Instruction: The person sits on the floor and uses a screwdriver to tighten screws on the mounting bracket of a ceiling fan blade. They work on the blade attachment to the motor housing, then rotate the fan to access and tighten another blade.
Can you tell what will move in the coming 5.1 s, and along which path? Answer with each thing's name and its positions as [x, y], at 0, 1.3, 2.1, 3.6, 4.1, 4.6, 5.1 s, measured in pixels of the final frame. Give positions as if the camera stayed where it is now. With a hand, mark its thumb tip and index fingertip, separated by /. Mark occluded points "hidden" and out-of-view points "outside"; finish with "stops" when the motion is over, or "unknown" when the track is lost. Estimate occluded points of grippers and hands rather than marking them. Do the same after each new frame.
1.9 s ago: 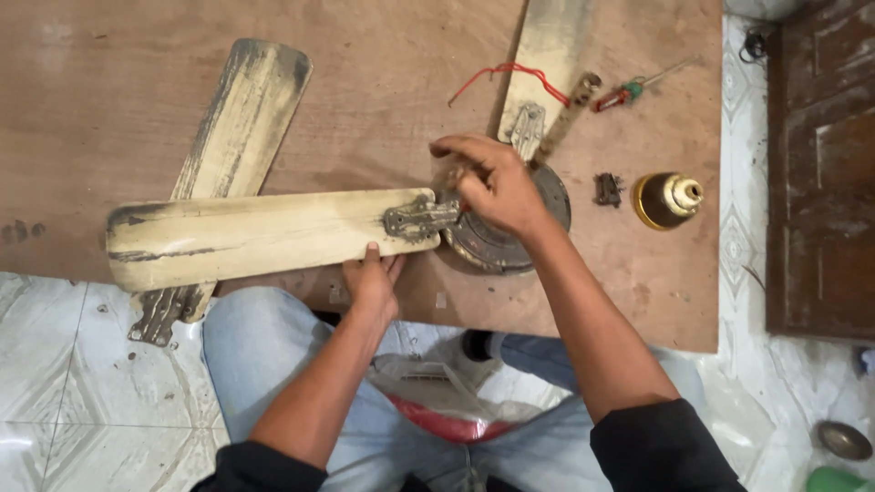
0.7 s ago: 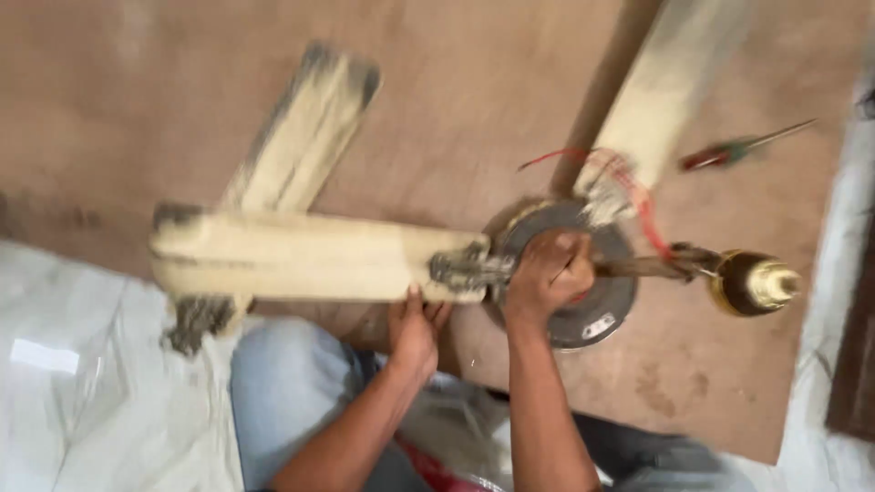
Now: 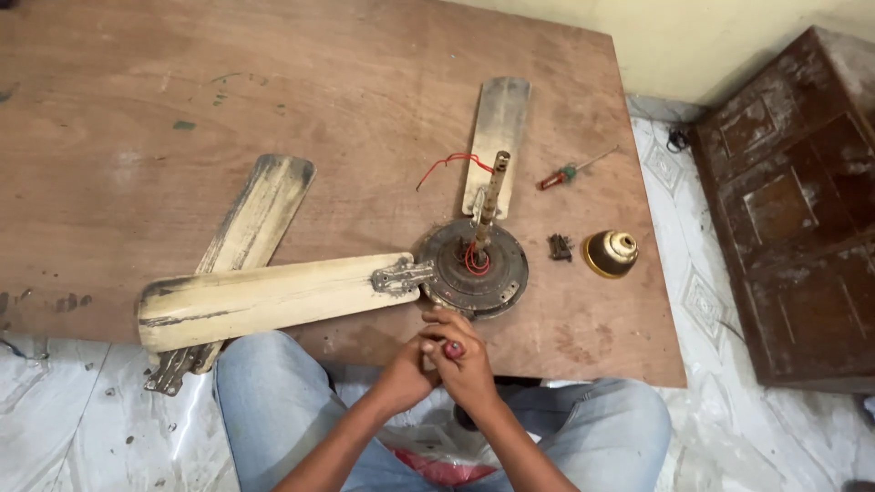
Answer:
red-handled screwdriver: [453, 350] [310, 291] [333, 282] [337, 283] [340, 284] [349, 283] [394, 315]
worn cream fan blade with metal bracket: [280, 297] [280, 297] [195, 318] [210, 332] [219, 339] stops
left hand: [439, 360]/[441, 345] [318, 274]/[325, 279] [336, 269]/[342, 268] [342, 270]/[348, 272] [344, 273]/[350, 274] [362, 266]/[364, 270] [410, 313]/[412, 313]
right hand: [426, 342]/[423, 331] [545, 253]/[548, 250] [392, 267]/[386, 263] [389, 272]/[395, 270] [389, 271]/[394, 268] [391, 269]/[390, 261] [418, 325]/[419, 311]

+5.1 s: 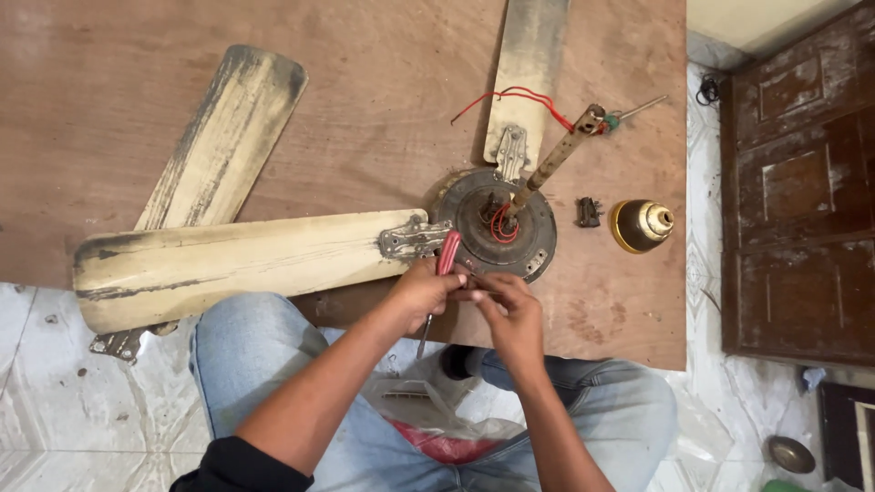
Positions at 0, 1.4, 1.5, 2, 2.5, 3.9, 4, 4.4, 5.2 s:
red-handled screwdriver: [442, 273] [494, 222] [493, 223] [491, 222] [489, 221] [467, 217] [463, 220] stops
worn cream fan blade with metal bracket: [257, 262] [260, 253] [257, 247] [253, 246] [253, 246] [255, 246] [253, 245] [254, 242] [246, 247]
left hand: [461, 276]/[461, 275] [392, 256]/[402, 268] [395, 256]/[403, 268] [392, 256]/[401, 264] stops
right hand: [475, 295]/[477, 279] [544, 193]/[507, 206] [548, 195]/[508, 209] [547, 202]/[509, 203] [547, 202]/[511, 204] [487, 187]/[476, 191] [480, 183]/[466, 198] [489, 188]/[475, 213] [487, 183]/[473, 202]

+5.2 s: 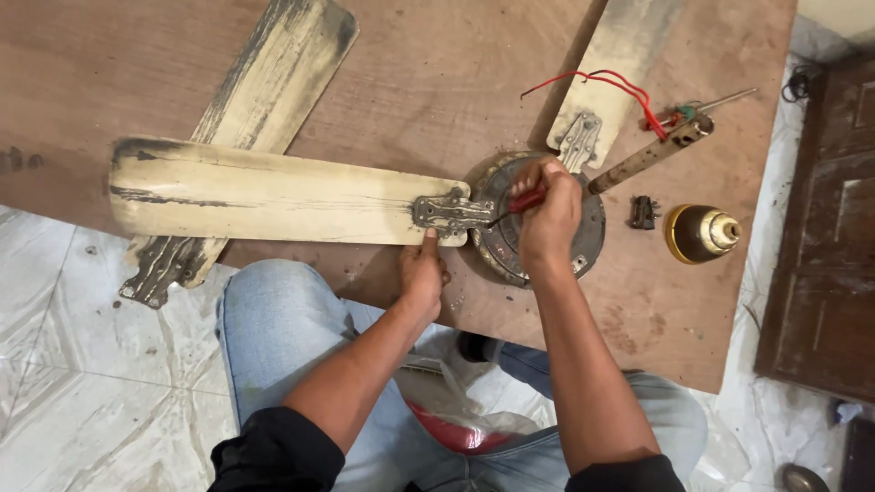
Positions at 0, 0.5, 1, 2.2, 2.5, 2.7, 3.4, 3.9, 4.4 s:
right hand: [555, 162]/[536, 182] [569, 169]/[542, 187] [572, 158]/[548, 182] [605, 172]/[574, 190] [604, 172]/[572, 188] [607, 172]/[573, 188] [601, 171]/[568, 190] [582, 152]/[557, 175] [554, 157]/[531, 179]

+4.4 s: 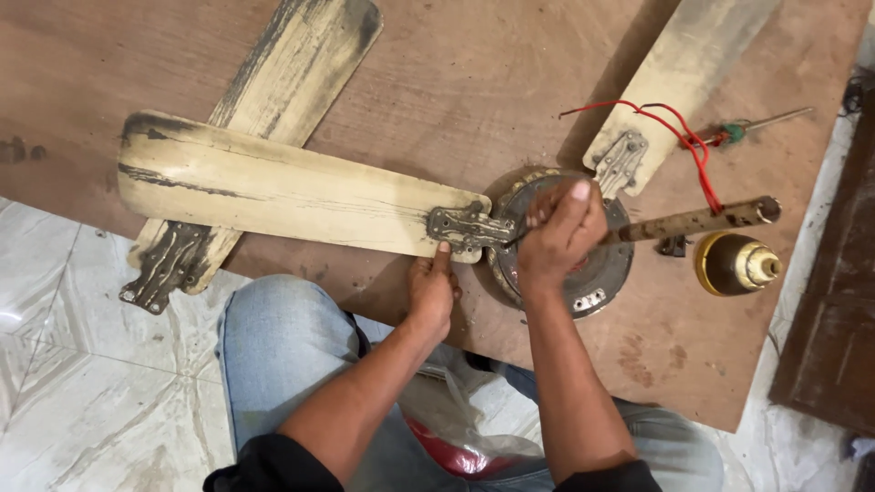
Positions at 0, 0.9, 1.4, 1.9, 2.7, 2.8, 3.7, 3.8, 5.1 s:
red-handled screwdriver: [533, 227] [537, 230] [622, 231] [720, 214] [703, 318] [682, 322] [553, 348] [554, 348] [501, 296]
worn cream fan blade with metal bracket: [308, 195] [309, 209] [306, 211] [304, 218] [307, 216] [306, 218] [315, 213] stops
left hand: [444, 241]/[455, 256] [444, 245]/[453, 256] [447, 241]/[449, 258] [443, 244]/[451, 248] [447, 241]/[452, 254] [447, 242]/[452, 252] [447, 240]/[453, 249] [447, 240]/[453, 250] [519, 311]/[530, 310]
right hand: [587, 185]/[558, 206] [568, 190]/[542, 207] [600, 190]/[599, 218] [701, 190]/[725, 187] [687, 276]/[723, 295] [605, 300]/[599, 319] [575, 291]/[557, 306] [576, 291]/[557, 305] [561, 304]/[533, 290]

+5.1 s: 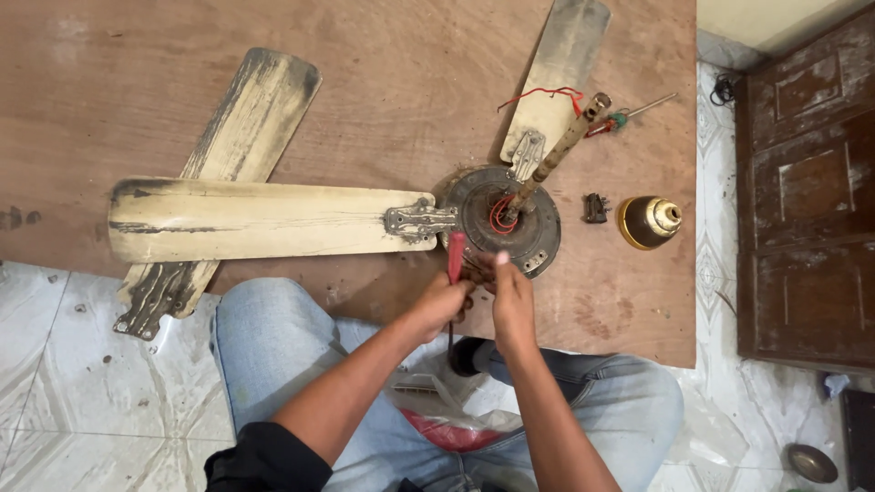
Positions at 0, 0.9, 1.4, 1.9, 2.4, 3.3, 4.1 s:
red-handled screwdriver: [454, 277] [443, 263] [405, 251] stops
left hand: [472, 286]/[481, 285] [461, 256]/[470, 240] [419, 234]/[428, 248] [407, 230]/[417, 232] stops
right hand: [495, 259]/[474, 258] [463, 279]/[463, 266] [482, 229]/[476, 217] [457, 192]/[453, 180] [450, 203]/[448, 195] [451, 203]/[448, 200] [452, 202]/[456, 203]

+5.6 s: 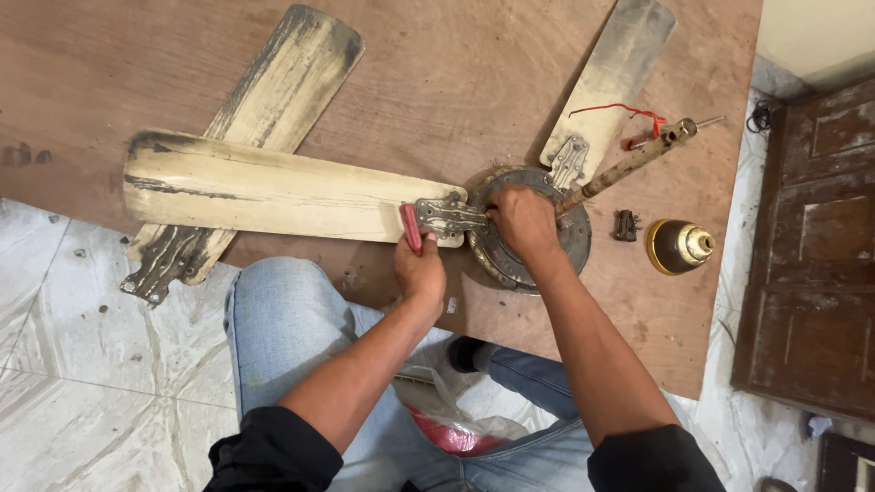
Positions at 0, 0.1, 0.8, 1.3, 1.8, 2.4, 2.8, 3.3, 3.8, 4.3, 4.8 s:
red-handled screwdriver: [416, 241] [412, 239] [413, 238] [429, 245] [424, 242] [423, 243] [424, 242] [431, 248] [494, 263] [561, 239] [541, 214]
left hand: [433, 236]/[431, 232] [431, 239]/[425, 231] [431, 244]/[426, 233] [447, 253]/[443, 238] [443, 247]/[439, 234] [443, 248]/[439, 233] [443, 248]/[440, 235] [450, 251]/[447, 242] [500, 266]/[496, 251] [466, 248]/[464, 257] [484, 251]/[482, 266]
right hand: [490, 211]/[492, 205] [491, 212]/[493, 205] [491, 210]/[491, 203] [491, 211]/[490, 204] [489, 211]/[492, 205] [489, 214]/[492, 205] [490, 212]/[489, 204] [495, 208]/[490, 199] [513, 245]/[511, 230] [575, 226]/[574, 211] [555, 203]/[558, 194]

